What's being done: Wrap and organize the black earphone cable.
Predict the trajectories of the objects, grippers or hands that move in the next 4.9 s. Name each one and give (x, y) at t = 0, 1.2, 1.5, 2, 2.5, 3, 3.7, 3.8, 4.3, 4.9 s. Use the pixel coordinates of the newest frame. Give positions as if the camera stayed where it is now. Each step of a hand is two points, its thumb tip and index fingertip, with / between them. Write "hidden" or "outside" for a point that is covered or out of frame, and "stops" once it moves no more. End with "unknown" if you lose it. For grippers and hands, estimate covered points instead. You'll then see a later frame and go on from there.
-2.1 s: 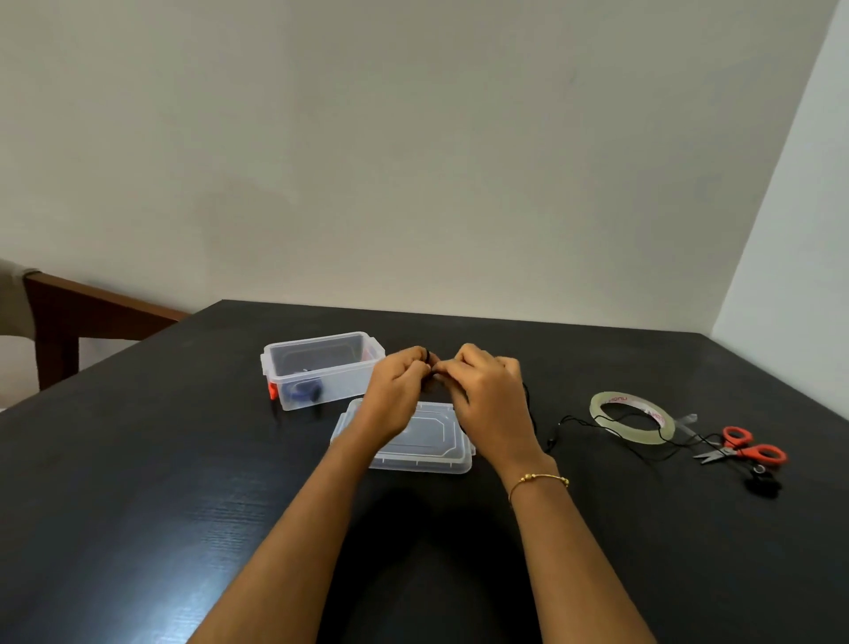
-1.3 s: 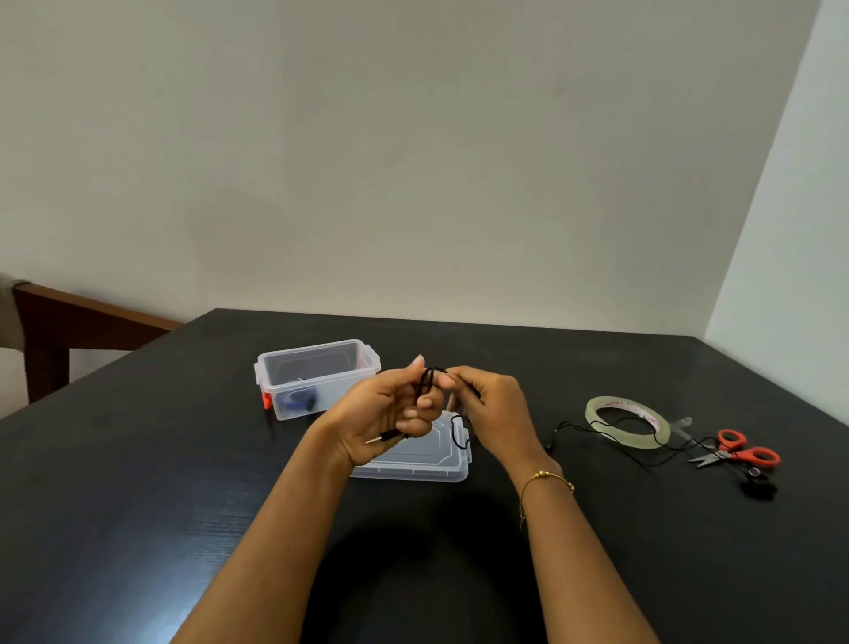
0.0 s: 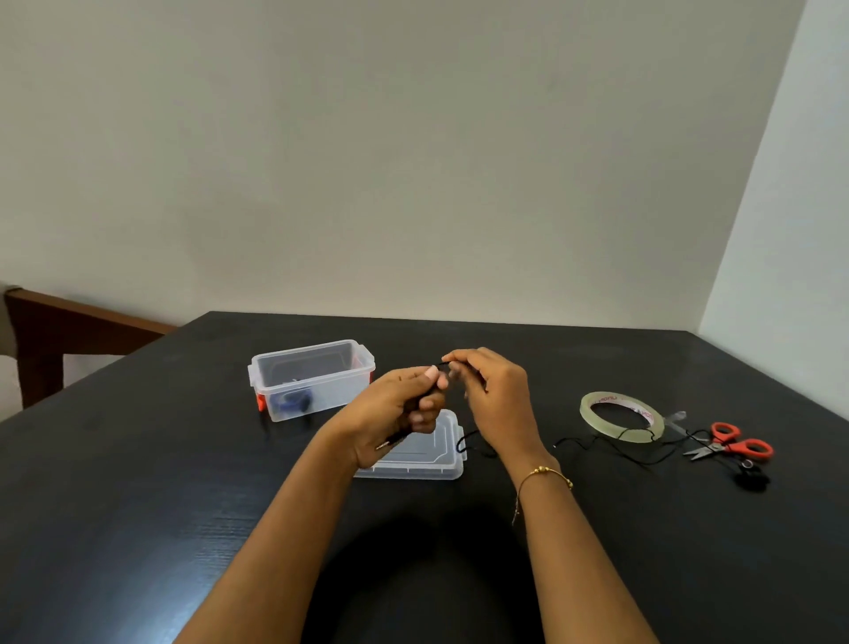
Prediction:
black wired earphones: (438, 388) (440, 390) (439, 384) (434, 380) (409, 386) (419, 400) (395, 369) (386, 364) (423, 375) (417, 373)
left hand: (436, 369)/(448, 392) (433, 381)/(416, 408) (433, 379)/(426, 407) (421, 343)/(426, 351) (397, 348)/(417, 356) (428, 380)/(445, 411) (381, 324)/(387, 336) (360, 325)/(378, 321) (422, 368)/(433, 391) (423, 353)/(416, 379)
right hand: (454, 360)/(444, 355) (431, 389)/(429, 384) (465, 359)/(468, 365) (455, 375)/(453, 383) (415, 401)/(407, 386) (437, 376)/(444, 366) (425, 384)/(426, 387) (415, 397)/(419, 402) (438, 372)/(433, 363) (452, 367)/(442, 361)

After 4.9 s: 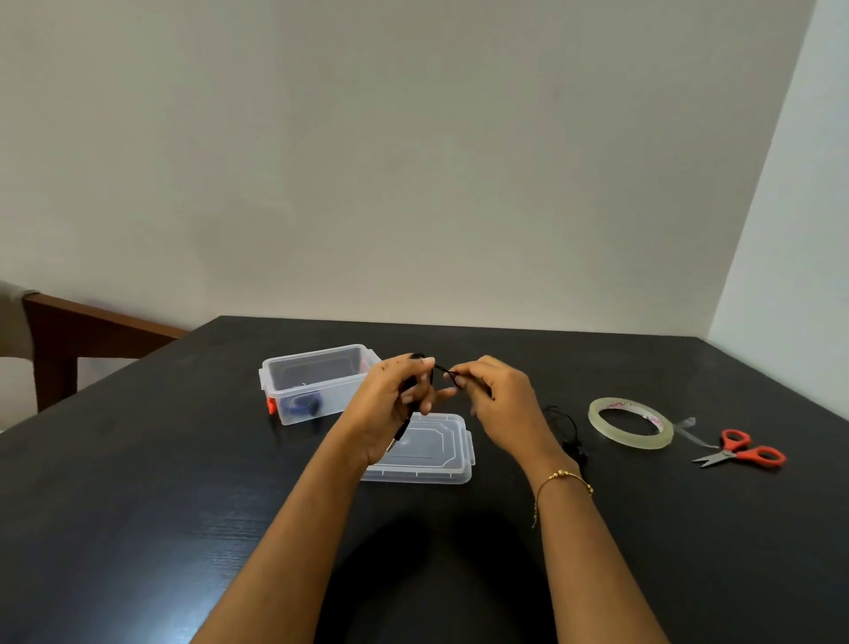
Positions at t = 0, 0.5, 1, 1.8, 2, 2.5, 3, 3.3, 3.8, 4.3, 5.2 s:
black wired earphones: (424, 378) (397, 330) (382, 324) (459, 372) (458, 358) (417, 351) (446, 399) (460, 390) (454, 390) (463, 368) (459, 393)
left hand: (431, 359)/(424, 384) (377, 285)/(388, 305) (358, 288)/(378, 280) (465, 366)/(466, 389) (450, 333)/(456, 351) (421, 329)/(436, 328) (456, 376)/(469, 399) (464, 378)/(465, 397) (457, 364)/(460, 383) (477, 349)/(469, 374) (465, 384)/(475, 392)
right hand: (459, 373)/(449, 367) (453, 383)/(438, 364) (456, 388)/(438, 389) (488, 353)/(481, 348) (473, 354)/(461, 353) (434, 390)/(430, 396) (483, 368)/(465, 362) (472, 371)/(454, 366) (461, 379)/(448, 364) (464, 369)/(453, 357) (471, 381)/(455, 375)

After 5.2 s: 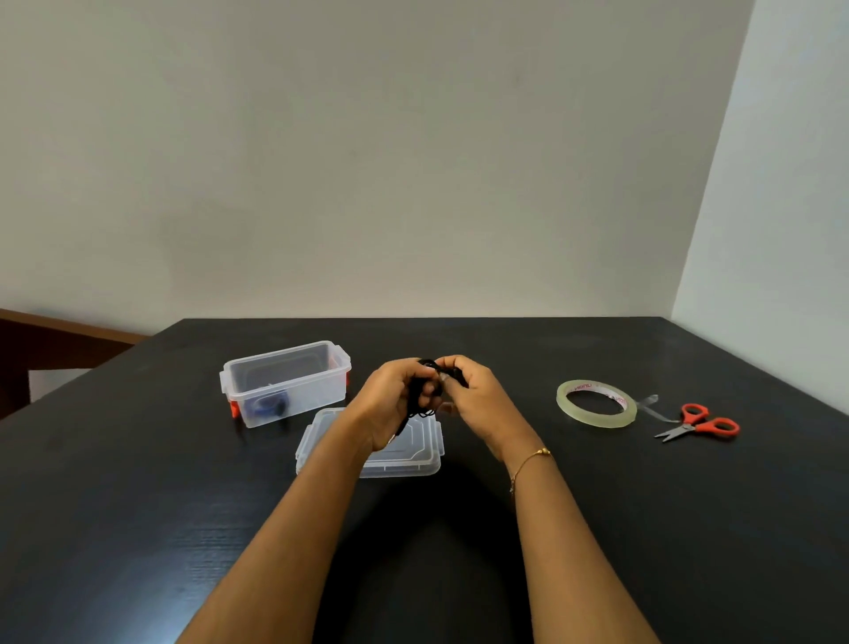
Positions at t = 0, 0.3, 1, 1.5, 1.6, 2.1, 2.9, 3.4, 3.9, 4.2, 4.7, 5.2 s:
left hand: (431, 374)/(441, 382) (426, 374)/(435, 382) (431, 358)/(445, 364) (423, 365)/(438, 364) (421, 365)/(434, 366) (410, 356)/(428, 357) (423, 354)/(445, 364) (416, 348)/(433, 358) (416, 349)/(433, 364) (413, 350)/(432, 363) (419, 350)/(432, 355) (430, 360)/(446, 372)
right hand: (438, 371)/(422, 366) (430, 381)/(421, 370) (432, 367)/(419, 364) (433, 365)/(419, 360) (430, 366)/(414, 362) (415, 373)/(407, 361) (439, 369)/(438, 352) (436, 355)/(425, 355) (428, 376)/(432, 350) (428, 373)/(426, 356) (434, 388)/(441, 360) (435, 362)/(418, 368)

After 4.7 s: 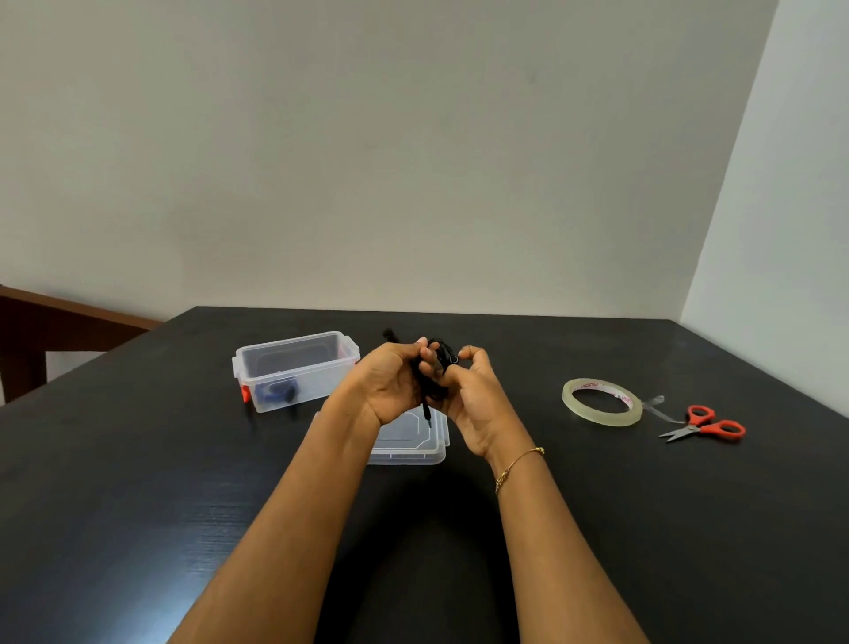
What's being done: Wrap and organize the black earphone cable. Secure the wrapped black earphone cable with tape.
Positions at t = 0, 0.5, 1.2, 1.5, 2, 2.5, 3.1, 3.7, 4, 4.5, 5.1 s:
black wired earphones: (431, 369) (433, 381) (484, 371) (508, 363) (521, 351) (492, 352) (501, 355) (506, 360) (507, 360) (507, 369) (485, 385)
roll of clear tape: (602, 401) (602, 401) (602, 401) (605, 396) (580, 397) (547, 398) (534, 396) (538, 397) (538, 396) (546, 408) (530, 410)
left hand: (427, 343)/(440, 347) (438, 352)/(453, 365) (480, 342)/(499, 351) (512, 355)/(522, 368) (531, 353)/(525, 368) (502, 346)/(518, 366) (528, 364)/(521, 364) (542, 371)/(529, 369) (547, 375)/(531, 366) (524, 352)/(528, 368) (510, 356)/(498, 373)
right hand: (440, 380)/(448, 353) (442, 355)/(425, 360) (505, 356)/(492, 356) (580, 419)/(589, 399) (525, 375)/(527, 373) (558, 357)/(548, 358) (543, 350)/(546, 348) (548, 359)/(544, 352) (551, 354)/(546, 354) (552, 351)/(545, 355) (541, 339)/(534, 344)

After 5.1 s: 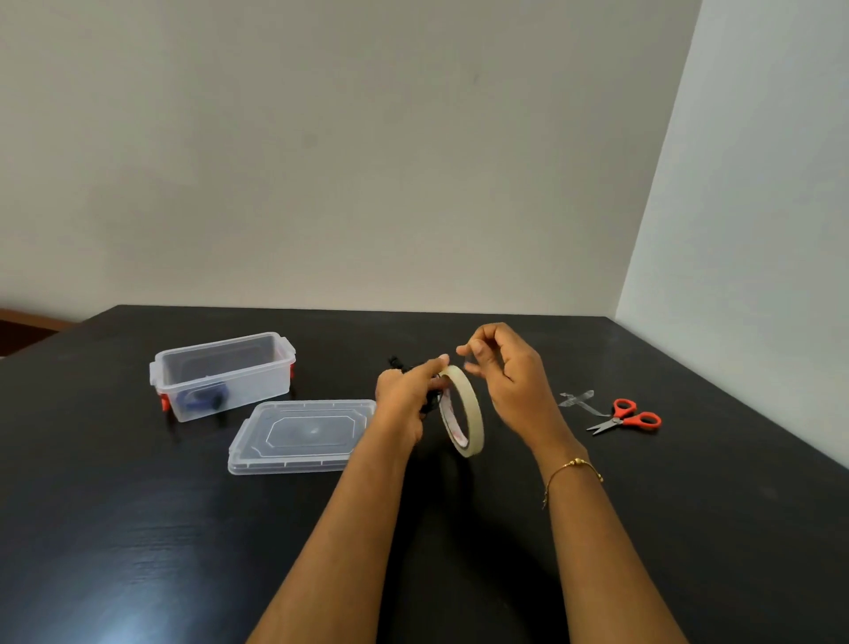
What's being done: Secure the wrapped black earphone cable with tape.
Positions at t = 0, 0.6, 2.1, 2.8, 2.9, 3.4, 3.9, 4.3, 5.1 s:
black wired earphones: (422, 385) (443, 325) (476, 306) (465, 306) (463, 307) (450, 306) (473, 314) (460, 310) (449, 310)
roll of clear tape: (460, 410) (477, 420) (508, 397) (497, 397) (500, 399) (476, 392) (491, 407) (486, 404) (485, 413)
red-handled scissors: (625, 418) (625, 418) (587, 426) (569, 389) (561, 376) (532, 383) (528, 376) (518, 372) (529, 377)
left hand: (446, 356)/(436, 373) (478, 349)/(471, 334) (504, 312)/(495, 311) (491, 310)/(487, 302) (490, 312)/(486, 304) (481, 311)/(475, 303) (501, 323)/(497, 313) (492, 317)/(486, 304) (481, 310)/(475, 303)
right hand: (473, 340)/(466, 345) (486, 335)/(484, 334) (587, 425)/(585, 416) (566, 408)/(557, 405) (552, 392)/(543, 381) (519, 404)/(513, 376) (482, 391)/(495, 366) (489, 379)/(498, 365) (511, 390)/(509, 378)

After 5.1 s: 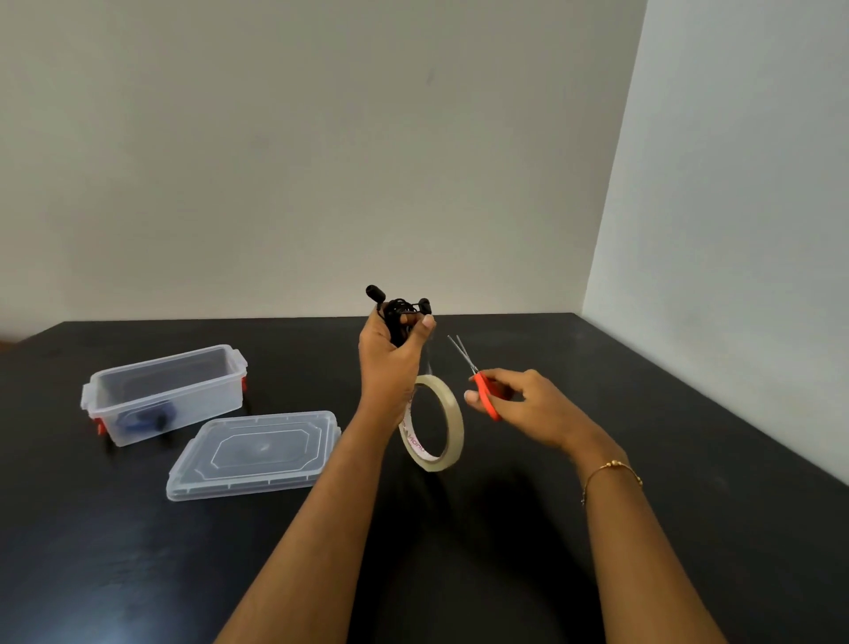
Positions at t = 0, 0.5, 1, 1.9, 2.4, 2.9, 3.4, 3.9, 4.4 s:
black wired earphones: (397, 316) (409, 308) (418, 307) (415, 318) (432, 336) (428, 339) (428, 343) (420, 340) (428, 367)
red-handled scissors: (479, 381) (466, 383) (466, 382) (544, 410) (534, 420) (521, 427) stops
short strip of clear tape: hidden hidden hidden (446, 342) (461, 359) (459, 357) (457, 359) (457, 360) (468, 354)
left hand: (430, 315)/(422, 308) (438, 312)/(429, 307) (446, 313)/(435, 303) (446, 320)/(437, 315) (464, 340)/(457, 333) (461, 341)/(454, 336) (458, 347)/(452, 343) (454, 343)/(443, 339) (432, 340)/(432, 360)
right hand: (463, 395)/(463, 382) (444, 398)/(462, 376) (448, 395)/(458, 371) (539, 427)/(568, 413) (530, 434)/(559, 419) (497, 374)/(491, 368) (465, 355)/(454, 354) (460, 372)/(457, 357) (478, 354)/(465, 351)

